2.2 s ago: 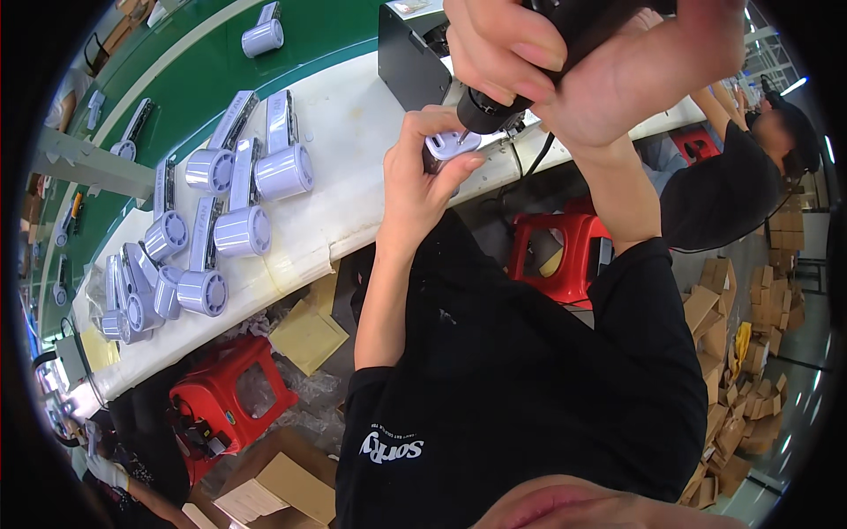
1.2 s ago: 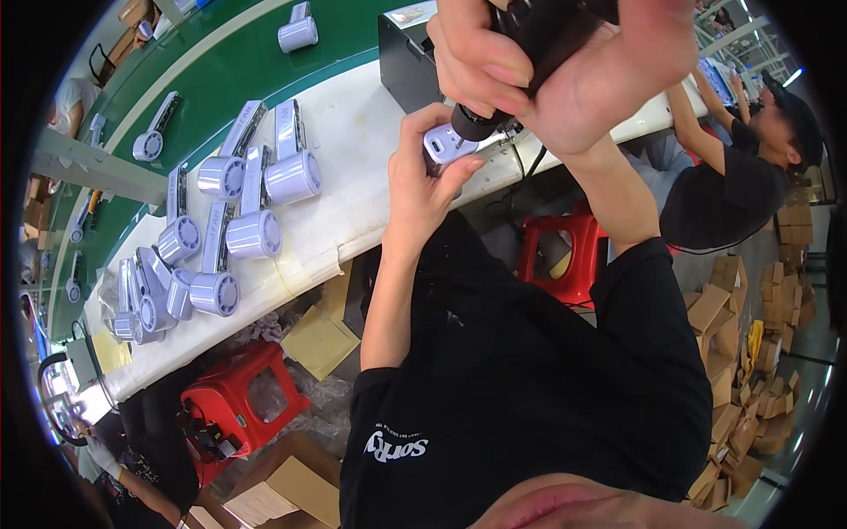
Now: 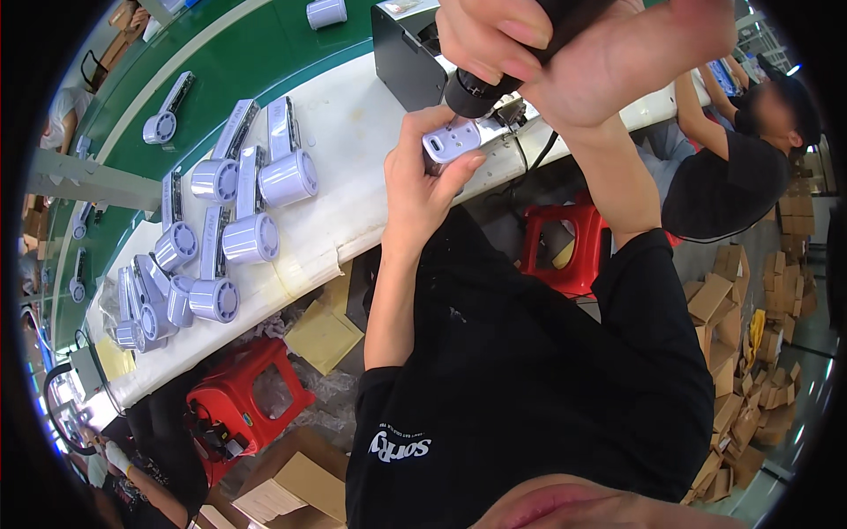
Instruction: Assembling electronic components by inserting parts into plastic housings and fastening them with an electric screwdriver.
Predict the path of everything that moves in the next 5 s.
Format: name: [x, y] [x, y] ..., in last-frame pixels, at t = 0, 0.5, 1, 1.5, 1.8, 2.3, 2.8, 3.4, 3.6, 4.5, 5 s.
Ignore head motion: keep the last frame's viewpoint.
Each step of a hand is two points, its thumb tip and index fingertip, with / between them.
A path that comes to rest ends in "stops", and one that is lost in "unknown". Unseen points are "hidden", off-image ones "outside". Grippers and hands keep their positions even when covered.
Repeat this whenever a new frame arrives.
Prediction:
black electric screwdriver: [536, 33] [518, 44] [511, 42] [512, 50] [511, 38] [719, 87] [710, 107] [695, 93] [695, 90] [563, 36] [607, 7]
lavender handheld fan: [451, 143] [450, 140] [450, 141] [449, 141] [448, 141] outside outside outside stops
lavender handheld fan: hidden hidden hidden hidden hidden outside outside outside [325, 6] [311, 63] [305, 100]
lavender handheld fan: [326, 11] [326, 11] [326, 11] [326, 11] [326, 11] [326, 11] [326, 11] [326, 11] [326, 11] outside outside

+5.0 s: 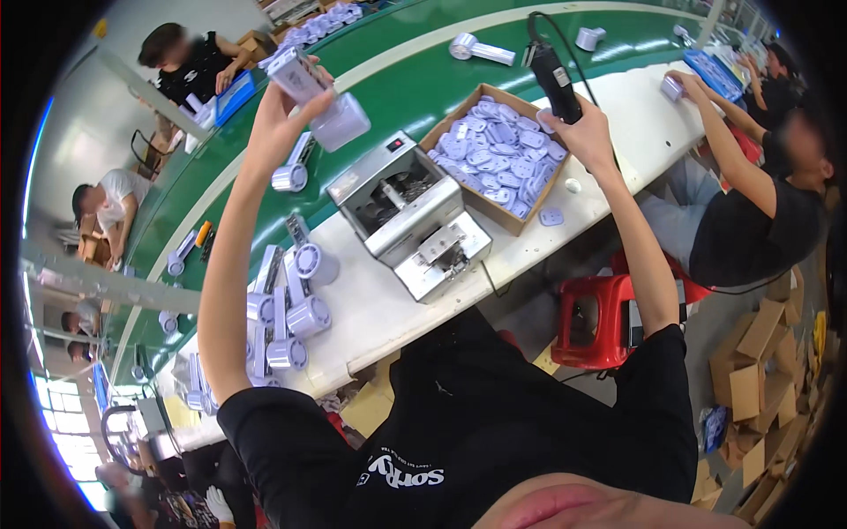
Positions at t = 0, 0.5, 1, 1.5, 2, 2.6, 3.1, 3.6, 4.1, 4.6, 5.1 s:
black electric screwdriver: [555, 82] [426, 213] [373, 233] [375, 257] [390, 240] [465, 252] [488, 346] [518, 312] [520, 280] [409, 263] [468, 252]
lavender handheld fan: [320, 101] [410, 306] [399, 287] [380, 302] [379, 290] [364, 274] [364, 274] [364, 274] [380, 297] [378, 330] [374, 319]
lavender handheld fan: [294, 165] [294, 165] [294, 165] [294, 165] [324, 143] [247, 286] stops
lavender plastic end cap: [545, 119] [441, 311] [389, 295] hidden hidden [429, 379] [432, 367] [460, 354] [449, 337] [372, 350] [354, 323]
left hand: [329, 97]/[318, 68] [438, 355]/[418, 280] [435, 320]/[386, 259] [308, 231]/[292, 191] [313, 165]/[318, 138] [359, 360]/[354, 343] [440, 366]/[456, 357] [452, 359]/[452, 329] [387, 302]/[388, 280] [421, 353]/[383, 287] [389, 324]/[370, 278]
right hand: [540, 116]/[556, 110] [417, 332]/[419, 277] [381, 309]/[385, 256] [378, 308]/[389, 267] [392, 296]/[403, 260] [443, 303]/[457, 292] [467, 379]/[475, 353] [476, 347]/[492, 342] [471, 318]/[490, 321] [395, 333]/[411, 315] [447, 272]/[439, 250]

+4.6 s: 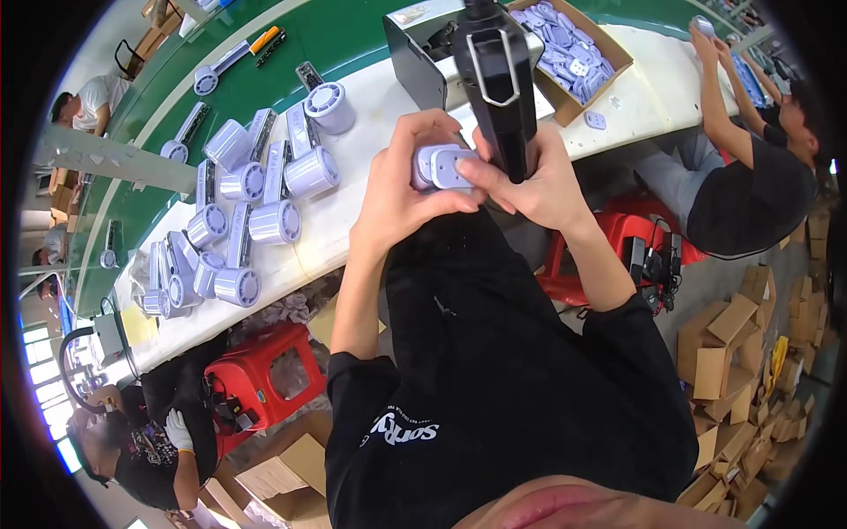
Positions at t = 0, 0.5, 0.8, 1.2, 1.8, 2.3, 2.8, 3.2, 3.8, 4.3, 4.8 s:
black electric screwdriver: [498, 90] [612, 68] [596, 49] [595, 56] [468, 39] [419, 33] [423, 43] [419, 40] [423, 45] [582, 46] [599, 52]
lavender handheld fan: [434, 168] [433, 152] [439, 144] [439, 145] [440, 149] stops
lavender plastic end cap: [454, 168] [425, 136] [432, 125] [430, 125] [428, 137] stops
left hand: [479, 209]/[441, 124] [453, 159]/[427, 111] [449, 151]/[437, 117] [451, 155]/[438, 119] [461, 148]/[446, 118] [469, 149]/[449, 121] [473, 156]/[449, 125] [470, 159]/[446, 125] [461, 155]/[440, 122] stops
right hand: [463, 170]/[476, 158] [595, 75]/[562, 68] [645, 21]/[574, 19] [640, 33]/[570, 34] unknown

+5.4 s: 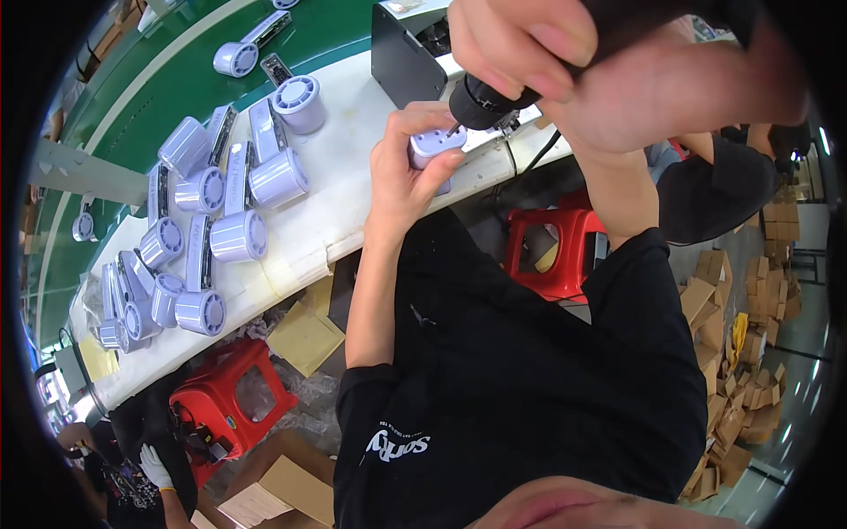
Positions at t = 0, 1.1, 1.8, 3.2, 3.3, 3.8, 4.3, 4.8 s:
black electric screwdriver: [569, 40] [546, 37] [518, 8] [588, 31] [626, 34] [485, 203] [475, 281] [660, 70]
lavender handheld fan: [435, 151] [443, 155] [432, 155] outside stops
lavender handheld fan: [249, 48] [249, 48] [249, 48] [336, 7] outside [436, 84] [456, 163] [420, 167]
lavender plastic end cap: hidden hidden hidden hidden [596, 43] [483, 60] [461, 158] [407, 155]
left hand: [465, 154]/[437, 122] [478, 160]/[445, 128] [465, 154]/[430, 129] [358, 3]/outside outside [471, 102]/[439, 40] [500, 183]/[456, 121] [423, 178]/[403, 127]
right hand: [759, 38]/outside [723, 15]/outside outside [579, 55]/[585, 47] [598, 46]/[605, 44] [521, 105]/[533, 58] [503, 208]/[493, 165] [715, 66]/[650, 43]

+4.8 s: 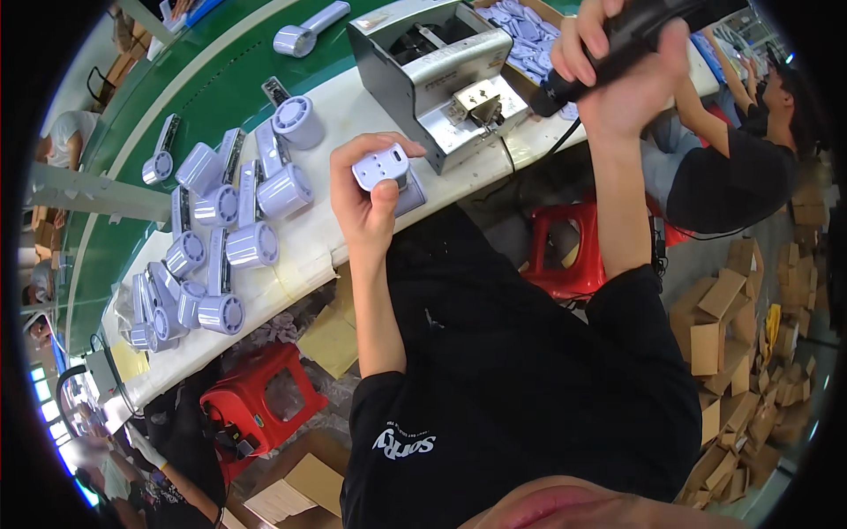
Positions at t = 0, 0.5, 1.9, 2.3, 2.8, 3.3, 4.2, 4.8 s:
black electric screwdriver: [622, 40] [544, 48] [446, 43] [432, 56] [425, 57] [416, 62] [561, 51] [470, 53]
lavender handheld fan: [390, 176] [410, 164] [416, 159] [416, 162] [416, 164] [415, 163] [412, 165] [418, 161]
lavender plastic end cap: [381, 165] [403, 154] [421, 152] [419, 155] [416, 158] [413, 155] [406, 154] [415, 153]
left hand: [393, 186]/[380, 139] [429, 170]/[411, 133] [445, 166]/[417, 133] [450, 172]/[416, 138] [445, 175]/[412, 143] [432, 172]/[405, 139] [432, 171]/[407, 137] [441, 167]/[413, 137]
right hand: [680, 22]/[607, 12] [586, 6]/[527, 17] outside outside outside outside [633, 19]/[543, 31] outside

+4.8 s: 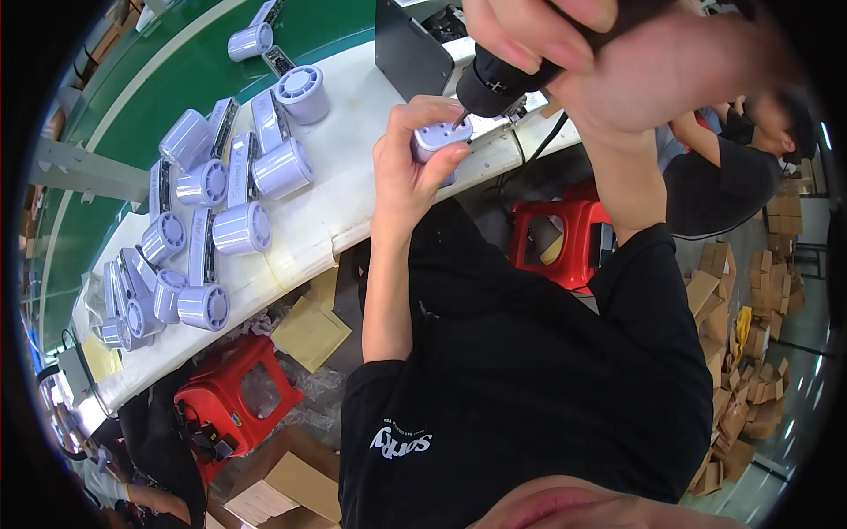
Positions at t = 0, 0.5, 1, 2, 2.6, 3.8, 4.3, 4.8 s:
black electric screwdriver: [556, 40] [551, 38] [558, 40] [560, 38] [510, 2] [547, 32] [602, 37] [659, 76]
lavender handheld fan: [441, 143] [445, 140] [444, 143] [446, 143] [434, 144] outside stops
lavender handheld fan: [254, 34] [254, 34] [254, 34] [254, 34] [254, 34] outside outside [528, 143]
lavender plastic end cap: hidden hidden hidden hidden hidden hidden [587, 43] [573, 119]
left hand: [472, 150]/[441, 117] [477, 149]/[447, 116] [475, 149]/[444, 117] [481, 153]/[448, 118] [462, 141]/[430, 118] outside outside [558, 165]/[544, 86]

